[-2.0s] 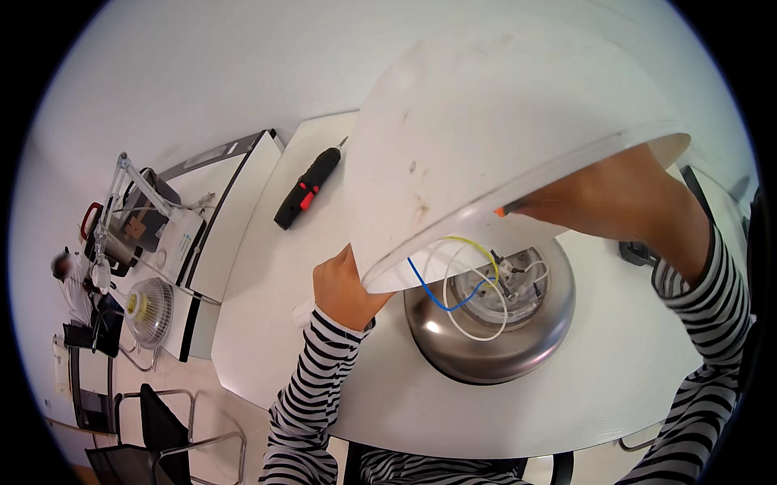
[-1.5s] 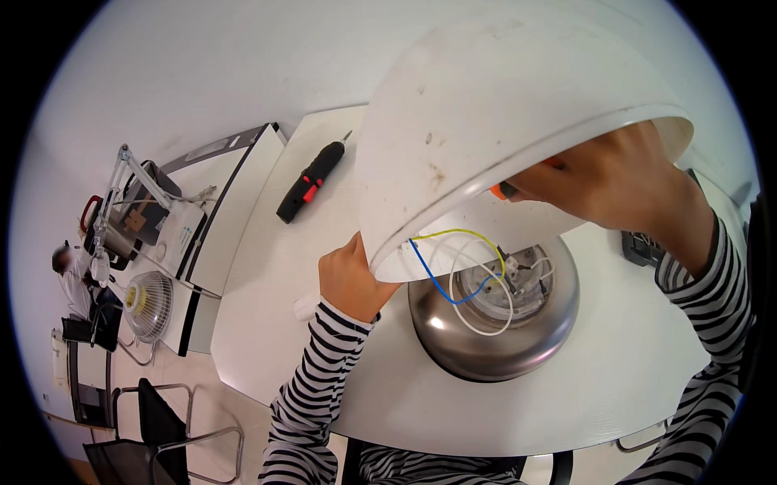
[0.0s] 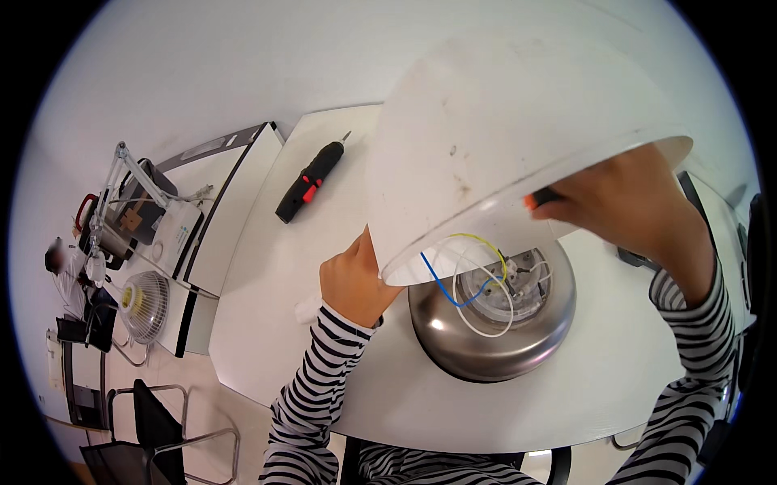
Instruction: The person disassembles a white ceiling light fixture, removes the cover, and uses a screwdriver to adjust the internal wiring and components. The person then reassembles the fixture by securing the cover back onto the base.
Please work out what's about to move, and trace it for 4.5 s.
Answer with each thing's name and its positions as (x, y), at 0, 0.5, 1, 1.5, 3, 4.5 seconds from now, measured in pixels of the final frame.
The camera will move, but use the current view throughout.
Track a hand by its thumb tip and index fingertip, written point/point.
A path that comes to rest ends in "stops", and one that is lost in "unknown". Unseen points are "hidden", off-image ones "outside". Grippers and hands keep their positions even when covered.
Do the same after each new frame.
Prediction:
white plastic dome housing: (516, 145) (511, 144) (503, 141) (495, 139) hidden hidden
orange and black screwdriver: (537, 199) (557, 258) (524, 253) (522, 236) hidden hidden
left hand: (420, 261)/(379, 217) (416, 262)/(379, 220) (415, 264)/(382, 234) (407, 267)/(384, 230) unknown
right hand: (546, 210)/(556, 177) (578, 287)/(585, 245) (554, 277)/(557, 238) (558, 255)/(557, 217) (538, 176)/(543, 148) (553, 119)/(554, 61)

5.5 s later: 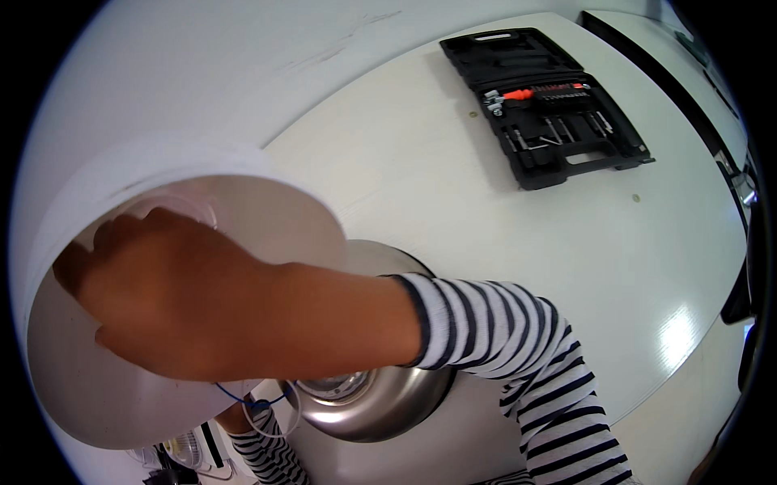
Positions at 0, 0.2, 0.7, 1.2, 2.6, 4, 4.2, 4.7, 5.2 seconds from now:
white plastic dome housing: hidden hidden (165, 165) (225, 233) (229, 235) (235, 230) (235, 230) (238, 216) (243, 219)
orange and black screwdriver: hidden hidden (123, 292) (172, 291) (189, 286) (188, 294) (198, 290) (200, 287) (231, 281)
right hand: (126, 334)/(103, 269) (139, 331)/(112, 269) (151, 300)/(134, 263) (161, 286)/(150, 238) (190, 274)/(165, 232) (164, 257)/(170, 224) (175, 255)/(181, 224) (172, 247)/(195, 210) (207, 240)/(239, 210)

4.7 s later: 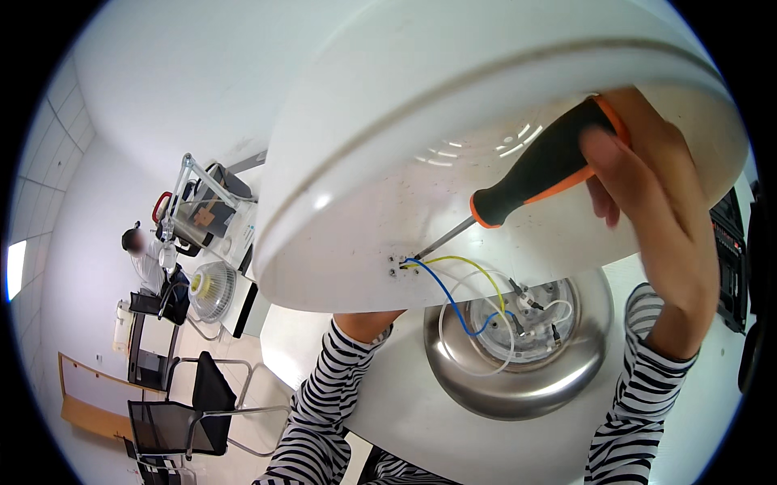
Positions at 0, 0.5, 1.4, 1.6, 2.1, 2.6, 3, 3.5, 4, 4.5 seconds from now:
orange and black screwdriver: (520, 188) (524, 205) (515, 204) (517, 206) (517, 213) (514, 201) (507, 210) (514, 213) (507, 215) (510, 199)
right hand: (566, 132)/(572, 119) (563, 155)/(583, 154) (556, 167)/(572, 139) (556, 160)/(577, 144) (580, 200)/(575, 130) (569, 145)/(583, 162) (584, 138)/(561, 120) (566, 203)/(562, 134) (544, 210)/(548, 118) (557, 141)/(560, 110)

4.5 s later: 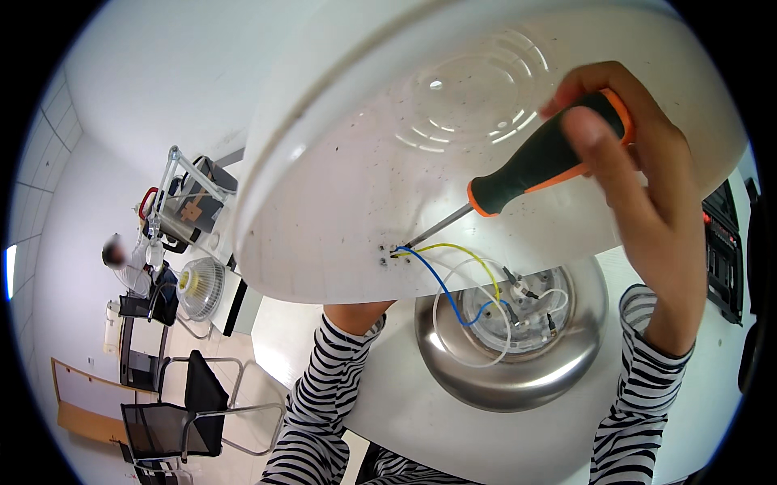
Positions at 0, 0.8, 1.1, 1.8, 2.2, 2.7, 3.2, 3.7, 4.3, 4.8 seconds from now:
white plastic dome housing: (461, 133) (463, 135) (461, 136) (457, 137) (459, 137) (467, 135) (475, 133) (479, 134) (483, 136) (505, 149)
orange and black screwdriver: (516, 177) (511, 177) (505, 178) (510, 197) (520, 195) (522, 206) (520, 202) (510, 201) (520, 227) (559, 211)
right hand: (567, 115)/(565, 88) (563, 131)/(552, 69) (540, 138)/(558, 75) (596, 115)/(543, 95) (597, 92)/(556, 96) (594, 136)/(568, 105) (589, 146)/(589, 148) (580, 140)/(578, 129) (539, 212)/(594, 189) (586, 205)/(598, 197)

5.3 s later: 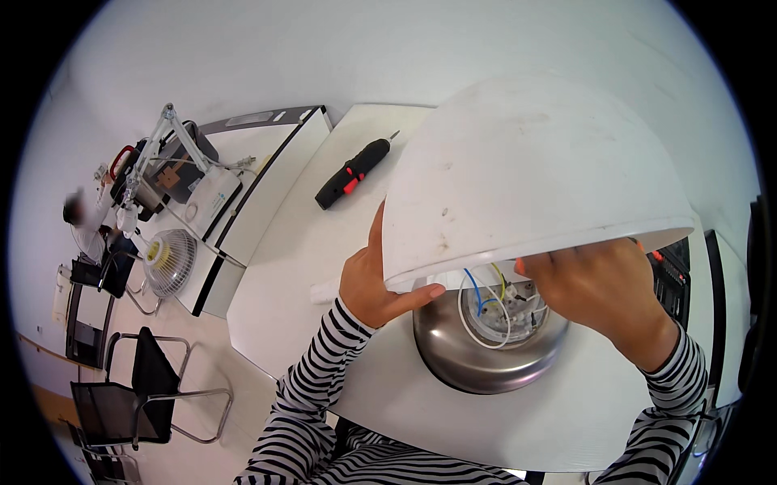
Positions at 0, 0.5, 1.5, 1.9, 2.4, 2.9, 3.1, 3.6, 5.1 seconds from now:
white plastic dome housing: (528, 182) (536, 184) (536, 197) (540, 201) (541, 194) (540, 189) (543, 190) (542, 194) (547, 203)
left hand: (440, 295)/(390, 204) (437, 290)/(393, 203) (437, 273)/(401, 205) (433, 264)/(402, 206) (450, 284)/(399, 203) (449, 296)/(398, 207) (447, 292)/(400, 208) (449, 285)/(414, 214) (440, 280)/(397, 211)
right hand: (553, 249)/(557, 241) (547, 246)/(543, 228) (536, 249)/(529, 235) (539, 253)/(524, 241) (545, 261)/(523, 237) (536, 270)/(529, 252) (543, 269)/(534, 249) (542, 253)/(528, 216) (565, 282)/(549, 256)

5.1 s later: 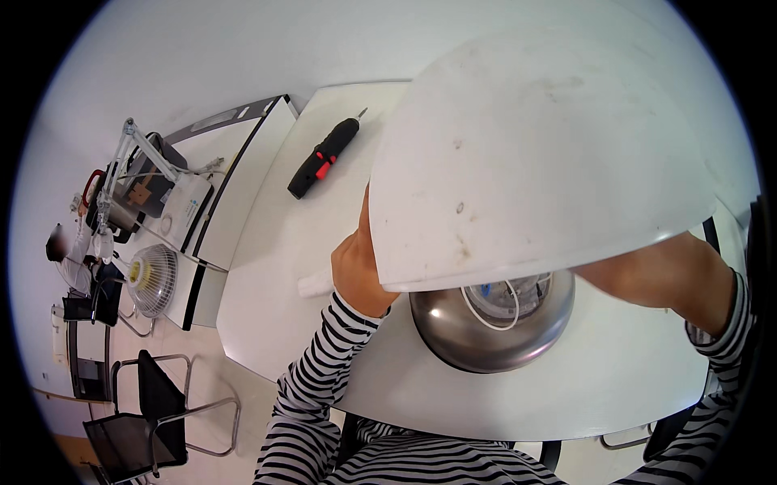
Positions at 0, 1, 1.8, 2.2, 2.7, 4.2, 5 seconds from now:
left hand: (430, 258)/(375, 189) (417, 256)/(403, 223) (432, 255)/(377, 187) (414, 248)/(374, 193) (412, 243)/(375, 191) (413, 247)/(374, 192) (407, 249)/(381, 207)
right hand: (566, 246)/(546, 219) (566, 240)/(546, 214) (572, 258)/(571, 235) (571, 248)/(570, 226) (564, 237)/(564, 204) (553, 233)/(559, 201) (547, 244)/(556, 209)

